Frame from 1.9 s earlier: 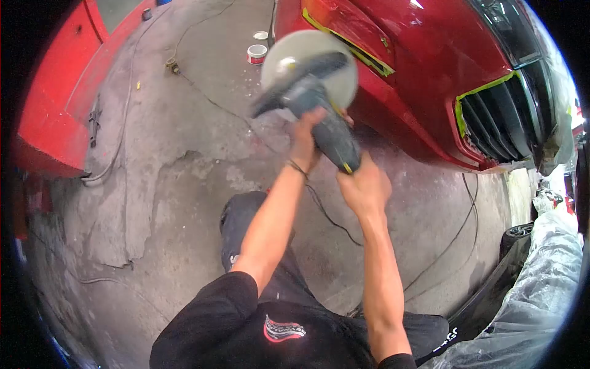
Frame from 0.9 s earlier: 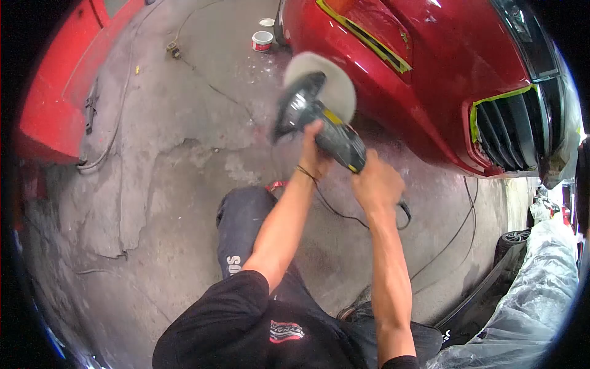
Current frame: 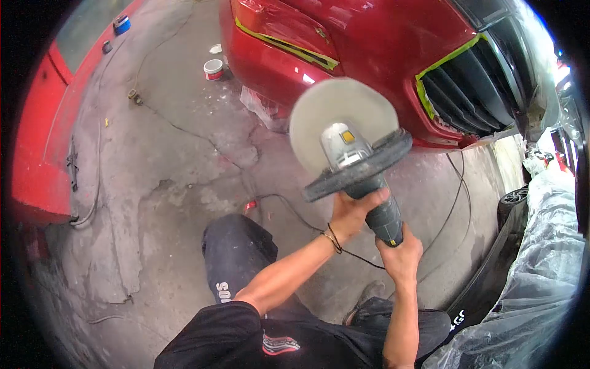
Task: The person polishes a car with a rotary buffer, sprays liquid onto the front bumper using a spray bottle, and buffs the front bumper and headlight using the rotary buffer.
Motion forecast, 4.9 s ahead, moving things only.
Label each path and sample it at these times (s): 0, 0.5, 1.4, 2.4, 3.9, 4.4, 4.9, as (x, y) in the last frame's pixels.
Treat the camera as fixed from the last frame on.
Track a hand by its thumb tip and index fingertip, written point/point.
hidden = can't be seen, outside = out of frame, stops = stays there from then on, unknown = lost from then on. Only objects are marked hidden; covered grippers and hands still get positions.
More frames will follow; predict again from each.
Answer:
grey rotary buffer with white pad: (355, 164) (318, 121) (392, 191) (326, 164) (444, 184) (470, 174) (444, 180)
left hand: (385, 194)/(376, 178) (355, 155)/(347, 143) (403, 230)/(400, 218) (348, 202)/(346, 182) (455, 206)/(448, 188) (467, 189)/(462, 172) (444, 196)/(440, 175)
right hand: (382, 237)/(394, 227) (360, 212)/(375, 199) (376, 250)/(382, 244) (327, 224)/(338, 214) (414, 215)/(412, 210) (451, 194)/(448, 189) (410, 198)/(399, 189)

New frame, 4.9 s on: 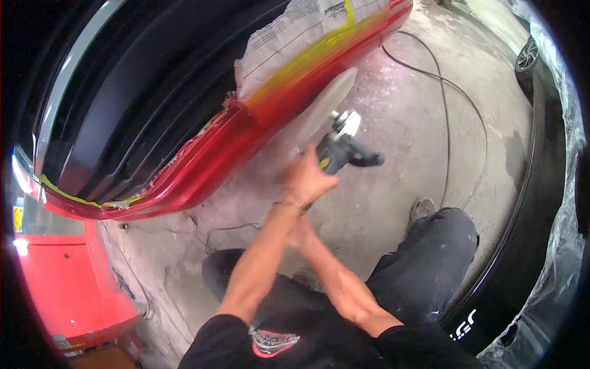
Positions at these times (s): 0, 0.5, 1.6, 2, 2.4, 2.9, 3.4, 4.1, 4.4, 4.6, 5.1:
grey rotary buffer with white pad: (336, 143) (259, 215) (419, 60) (425, 59) (438, 47) (429, 39) (411, 66) (292, 189) (304, 181) (349, 137) (365, 127)
left hand: (332, 180)/(313, 149) (252, 260)/(237, 224) (432, 84)/(409, 71) (447, 84)/(427, 67) (466, 73)/(451, 62) (441, 64)/(419, 50) (419, 95)/(397, 78) (306, 236)/(285, 201) (314, 226)/(295, 196) (359, 180)/(341, 150) (385, 167)/(358, 141)
right hand: (283, 212)/(271, 205) (214, 308)/(207, 294) (394, 106)/(380, 106) (420, 118)/(415, 121) (446, 117)/(446, 118) (414, 86)/(402, 83) (385, 121)/(371, 122) (265, 260)/(272, 242) (272, 251)/(278, 243) (313, 207)/(315, 202) (347, 203)/(346, 191)

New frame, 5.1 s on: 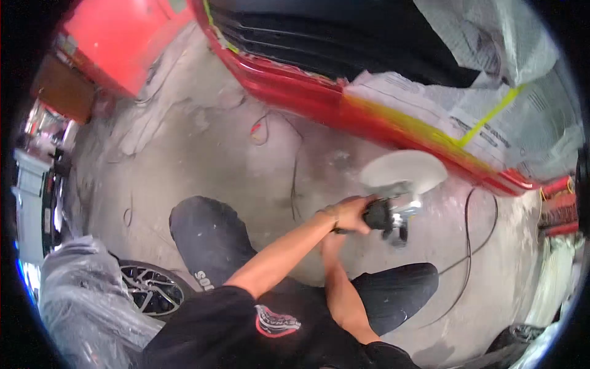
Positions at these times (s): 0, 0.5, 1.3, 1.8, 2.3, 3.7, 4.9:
grey rotary buffer with white pad: (392, 203) (263, 165) (414, 212) (472, 234) (338, 181) (313, 168) (199, 89)
left hand: (366, 233)/(377, 202) (287, 182)/(291, 165) (443, 252)/(441, 236) (481, 275)/(484, 263) (359, 206)/(364, 194) (334, 187)/(344, 175) (194, 102)/(207, 95)
right hand: (324, 220)/(334, 215) (331, 201)/(335, 185) (446, 281)/(458, 264) (473, 294)/(483, 282) (401, 226)/(405, 210) (382, 205)/(384, 192) (232, 147)/(246, 139)

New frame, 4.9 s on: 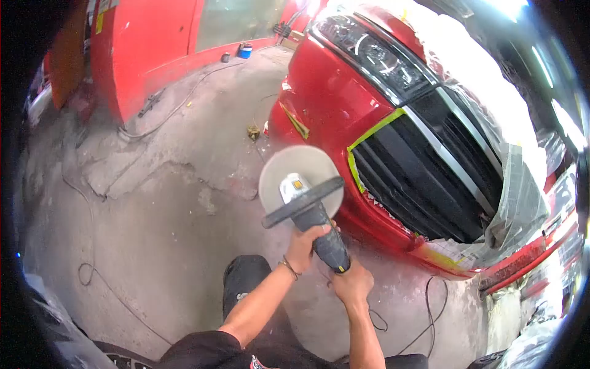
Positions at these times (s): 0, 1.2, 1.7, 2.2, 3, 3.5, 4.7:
grey rotary buffer with white pad: (305, 205) (316, 187) (333, 171) (394, 122) (322, 30) (300, 17) (352, 17)
left hand: (327, 229)/(331, 222) (334, 213)/(332, 204) (350, 197)/(348, 186) (437, 139)/(414, 144) (351, 23)/(340, 41) (313, 15)/(312, 35) outside/(380, 20)
right hand: (334, 271)/(345, 266) (320, 261)/(336, 256) (340, 246)/(351, 238) (442, 218)/(436, 208) (361, 69)/(365, 84) (324, 47)/(332, 56) (404, 52)/(410, 54)

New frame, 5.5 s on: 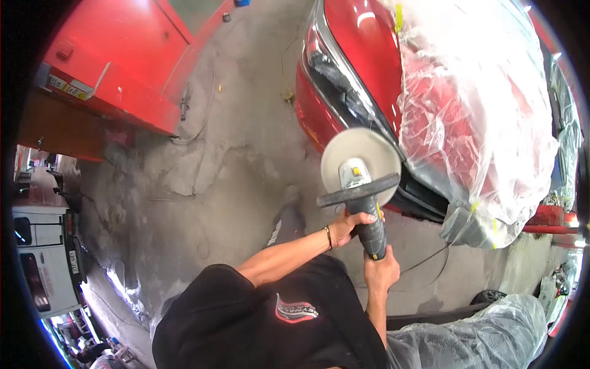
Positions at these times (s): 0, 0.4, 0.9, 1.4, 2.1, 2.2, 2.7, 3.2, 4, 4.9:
grey rotary buffer with white pad: (360, 189) (306, 130) (305, 115) (320, 144) (283, 91) (291, 110) (276, 33) (261, 47) (277, 50) (267, 62)
left hand: (372, 217)/(376, 205) (312, 146)/(326, 147) (301, 140)/(313, 135) (288, 150)/(307, 132) (249, 112)/(267, 105) (256, 122)/(275, 115) (255, 37)/(274, 45) (244, 46)/(260, 56) (253, 53)/(272, 58) (248, 81)/(264, 86)
right hand: (368, 251)/(381, 247) (325, 196)/(334, 190) (291, 168)/(302, 165) (262, 142)/(268, 146) (238, 109)/(246, 115) (241, 121)/(249, 128) (246, 78)/(258, 80) (230, 82)/(240, 87) (215, 88)/(229, 96) (222, 111)/(237, 117)

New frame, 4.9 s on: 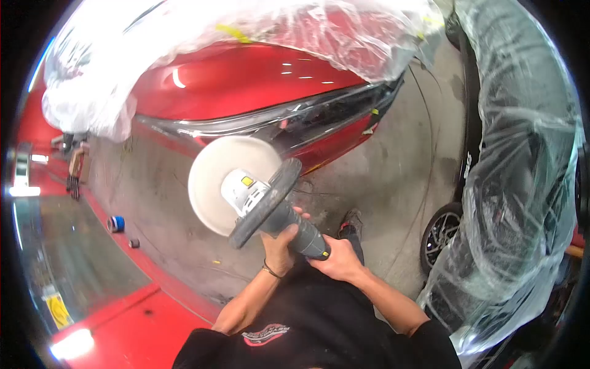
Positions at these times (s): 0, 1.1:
grey rotary buffer with white pad: (258, 201) (271, 196)
left hand: (300, 225)/(297, 208) (289, 242)/(292, 218)
right hand: (311, 259)/(317, 243) (276, 261)/(279, 253)

